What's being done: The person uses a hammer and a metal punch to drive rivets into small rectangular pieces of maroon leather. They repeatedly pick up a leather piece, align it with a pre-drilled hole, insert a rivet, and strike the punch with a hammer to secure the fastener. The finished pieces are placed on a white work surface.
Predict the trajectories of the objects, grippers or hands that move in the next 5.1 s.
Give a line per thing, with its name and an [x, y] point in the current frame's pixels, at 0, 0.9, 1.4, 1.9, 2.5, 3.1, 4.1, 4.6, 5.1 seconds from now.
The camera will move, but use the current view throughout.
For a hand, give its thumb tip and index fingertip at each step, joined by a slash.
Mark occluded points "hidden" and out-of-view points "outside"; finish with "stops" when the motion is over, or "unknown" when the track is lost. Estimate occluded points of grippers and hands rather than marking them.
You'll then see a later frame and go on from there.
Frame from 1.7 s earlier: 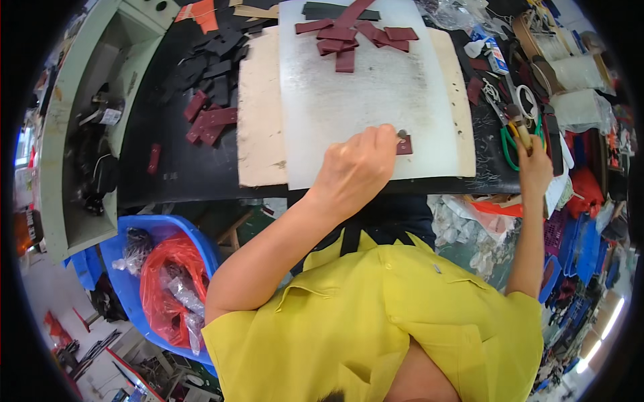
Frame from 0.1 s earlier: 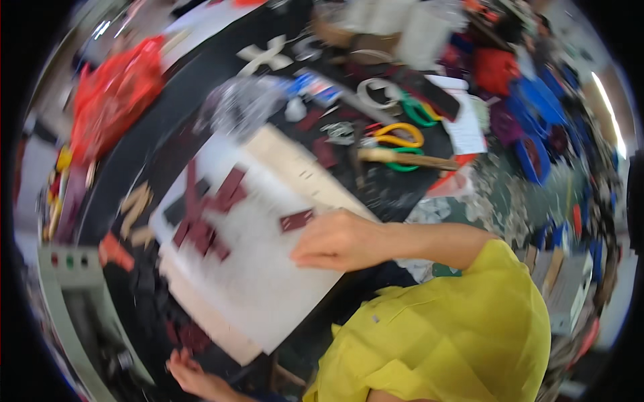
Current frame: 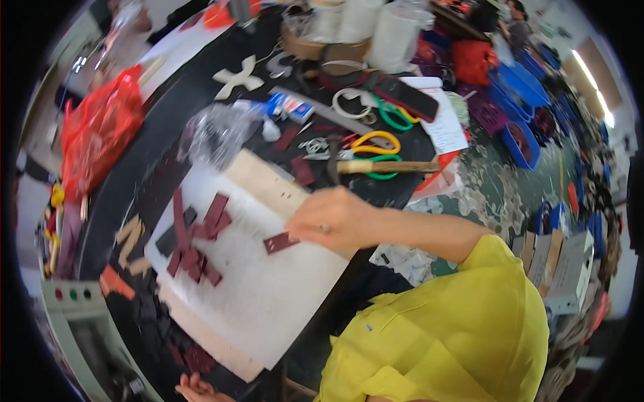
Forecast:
tape-wrapped metal punch: hidden hidden [169, 394] hidden hidden [133, 348] [183, 271] [279, 339] [286, 347]
round gold tin of white wax: hidden hidden [133, 295] [146, 312] [142, 345] stops
maroon leather rectangle: hidden hidden hidden hidden hidden hidden [193, 255] [263, 300] [287, 317]
maroon leather rectangle: [215, 210] [215, 210] hidden hidden hidden hidden [222, 210] [253, 229] [285, 309]
bunch of black leather pieces: [156, 320] [156, 320] [156, 320] [140, 318] [142, 302] stops
left hand: [176, 385]/[181, 374] [189, 382]/[185, 377] [168, 382]/[165, 380] [151, 314]/[135, 318] [174, 375]/[175, 374] [134, 345]/[136, 347] [189, 267]/[184, 252] [266, 320]/[251, 312] [293, 322]/[266, 320]

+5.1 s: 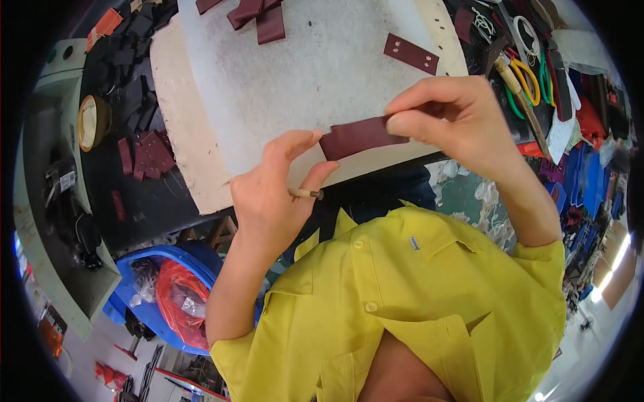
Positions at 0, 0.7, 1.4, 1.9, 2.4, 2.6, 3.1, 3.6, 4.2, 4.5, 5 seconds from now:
tape-wrapped metal punch: [301, 193] [313, 197] [315, 200] [314, 199] [313, 197] [315, 198] [313, 198] [309, 200] [212, 135] [224, 157] [321, 119]
maroon four-hole template: [411, 54] [411, 54] [411, 54] [408, 58] [354, 138] [349, 139] [348, 142] [350, 140] [350, 143] [349, 143] [364, 144]
maroon leather rectangle: [334, 149] [344, 143] [348, 142] [350, 139] hidden hidden hidden hidden hidden hidden hidden
maroon leather rectangle: [366, 134] [348, 141] [351, 139] [352, 137] hidden hidden hidden hidden hidden hidden hidden
left hand: [330, 161]/[306, 133] [322, 166]/[330, 151] [321, 165]/[328, 152] [324, 164]/[329, 154] [330, 160]/[329, 146] [329, 165]/[333, 149] [326, 163]/[331, 150] [323, 162]/[328, 151] [229, 114]/[241, 107] [247, 139]/[244, 127] [347, 122]/[341, 120]
right hand: [397, 120]/[392, 116] [370, 127]/[376, 120] [382, 143]/[375, 124] [428, 66]/[427, 55] [372, 130]/[373, 123] [369, 132]/[372, 124] [369, 131]/[375, 117] [383, 149]/[387, 135] [385, 145]/[387, 138] [387, 145]/[386, 139] [379, 147]/[381, 131]

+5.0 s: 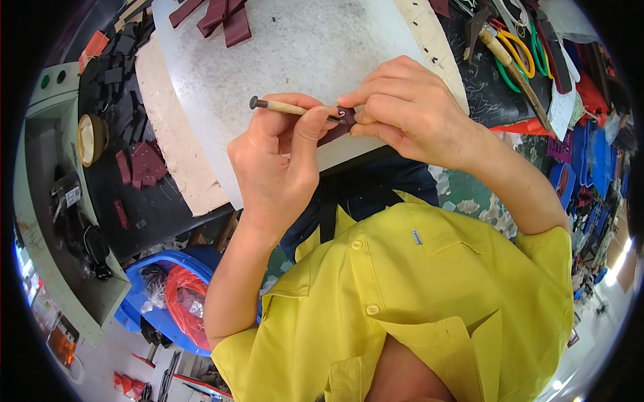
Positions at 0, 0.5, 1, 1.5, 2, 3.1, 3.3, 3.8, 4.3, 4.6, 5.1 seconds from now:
hammer with wooden handle: [502, 56] [502, 56] [543, 21] [581, 37] [417, 102] [592, 131] [472, 39] [415, 111] [411, 110] [411, 109] hidden
tape-wrapped metal punch: [292, 110] [302, 118] [330, 113] [357, 93] [336, 111] [352, 85] [343, 84] [280, 100] [256, 140] [262, 133] [305, 123]
maroon four-hole template: [333, 128] [348, 128] stops
left hand: [318, 110]/[313, 108] [332, 113]/[315, 125] [342, 113]/[330, 125] [354, 106]/[337, 116] [336, 113]/[329, 112] [353, 100]/[337, 109] [348, 99]/[336, 105] [303, 98]/[296, 104] [281, 134]/[276, 136] [290, 133]/[281, 139] [311, 131]/[297, 142]
right hand: [359, 131]/[357, 114] [440, 59]/[440, 54] [527, 41]/[530, 39] [525, 86]/[547, 77] [441, 119]/[465, 107] [527, 66]/[541, 56] [488, 82]/[510, 71] [441, 126]/[462, 112] [451, 123]/[453, 103] [450, 122]/[459, 109] [600, 92]/[590, 102]

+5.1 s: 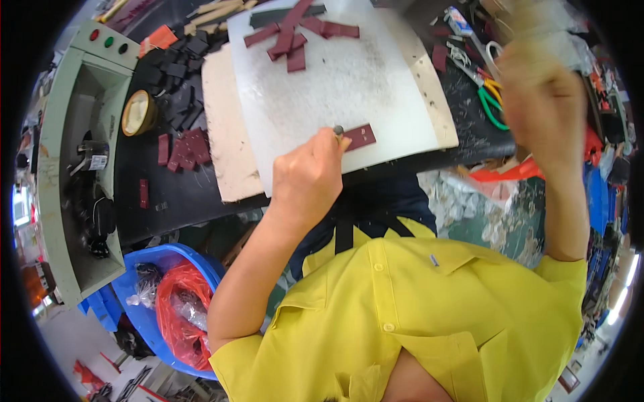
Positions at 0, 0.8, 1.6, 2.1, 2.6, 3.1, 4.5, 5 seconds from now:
hammer with wooden handle: [525, 40] [393, 128] [398, 123] [461, 44] [482, 91] stops
tape-wrapped metal punch: [339, 135] [310, 130] [331, 127] [345, 117] [304, 112] [312, 157] [258, 87] [319, 186]
maroon four-hole template: [355, 138] [355, 138] [355, 138] [355, 138] [355, 138] [372, 111] [404, 74] [404, 74]
maroon leather rectangle: hidden hidden hidden [287, 48] [287, 48] [287, 48] [292, 45] [349, 140]
maroon leather rectangle: [342, 30] [342, 30] [342, 30] [342, 30] [342, 30] hidden [351, 196] [371, 123]
left hand: [342, 143]/[332, 147] [328, 134]/[321, 135] [335, 134]/[328, 137] [350, 135]/[337, 136] [320, 126]/[319, 122] [347, 169]/[327, 131] [279, 70]/[279, 59] [336, 161]/[327, 136]
right hand: [505, 71]/[510, 85] [418, 143]/[435, 132] [423, 135]/[438, 125] [472, 71]/[487, 66] [407, 113]/[406, 101] [381, 120]/[384, 114] [379, 180]/[360, 173] [391, 115]/[386, 114]

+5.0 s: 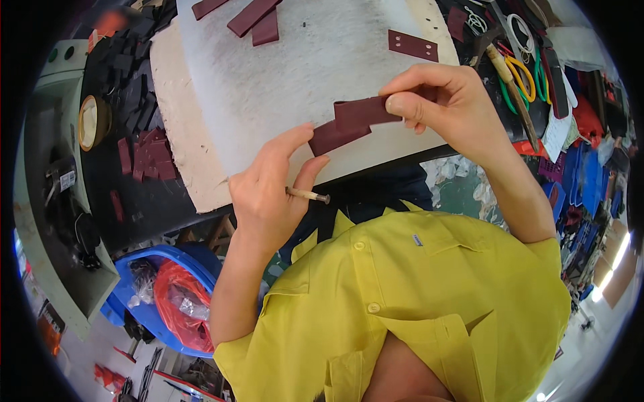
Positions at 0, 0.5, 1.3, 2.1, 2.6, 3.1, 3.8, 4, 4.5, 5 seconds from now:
tape-wrapped metal punch: [303, 194] [302, 195] [308, 198] [303, 201] [306, 197] [309, 198] [306, 196] [304, 197] [275, 172] [242, 131]
maroon four-hole template: [413, 45] [413, 45] [413, 45] [413, 45] [339, 134] stops
maroon leather rectangle: [366, 112] [337, 135] [336, 132] [336, 133] hidden hidden hidden hidden hidden hidden
left hand: [322, 157]/[308, 131] [321, 158]/[291, 121] [313, 162]/[318, 147] [311, 159]/[314, 146] [315, 158]/[315, 146] [318, 161]/[321, 142] [313, 158]/[318, 144] [312, 158]/[317, 145] [273, 131]/[272, 129] [268, 124]/[268, 115]
right hand: [394, 103]/[387, 98] [357, 123]/[356, 118] [369, 126]/[371, 102] [396, 88]/[401, 70] [364, 115]/[363, 112] [355, 124]/[357, 119] [371, 133]/[376, 119] [370, 141]/[373, 128] [370, 141]/[376, 132] [372, 141]/[376, 134]

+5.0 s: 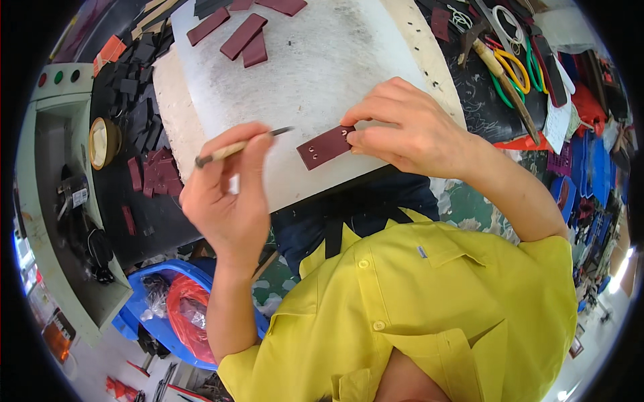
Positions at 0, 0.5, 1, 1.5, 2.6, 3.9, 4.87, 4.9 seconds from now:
hammer with wooden handle: [496, 70] [496, 70] [498, 69] [518, 36] [410, 119] [401, 121] [401, 127] [402, 127]
tape-wrapped metal punch: [238, 148] [293, 129] [311, 131] [328, 129] [292, 121] [326, 114] [270, 147] [275, 148]
maroon four-hole template: [326, 147] [337, 146] [344, 142] stops
left hand: [261, 140]/[260, 132] [315, 125]/[315, 124] [336, 130]/[323, 138] [344, 129]/[331, 140] [318, 120]/[313, 122] [345, 124]/[336, 119] [296, 146]/[287, 153] [297, 147]/[288, 154]
right hand: [364, 149]/[367, 142] [358, 151]/[365, 140] [468, 67]/[473, 51] [504, 66]/[514, 62] [436, 136]/[453, 124] [428, 137]/[449, 124] [437, 140]/[446, 126] [436, 139]/[446, 126]

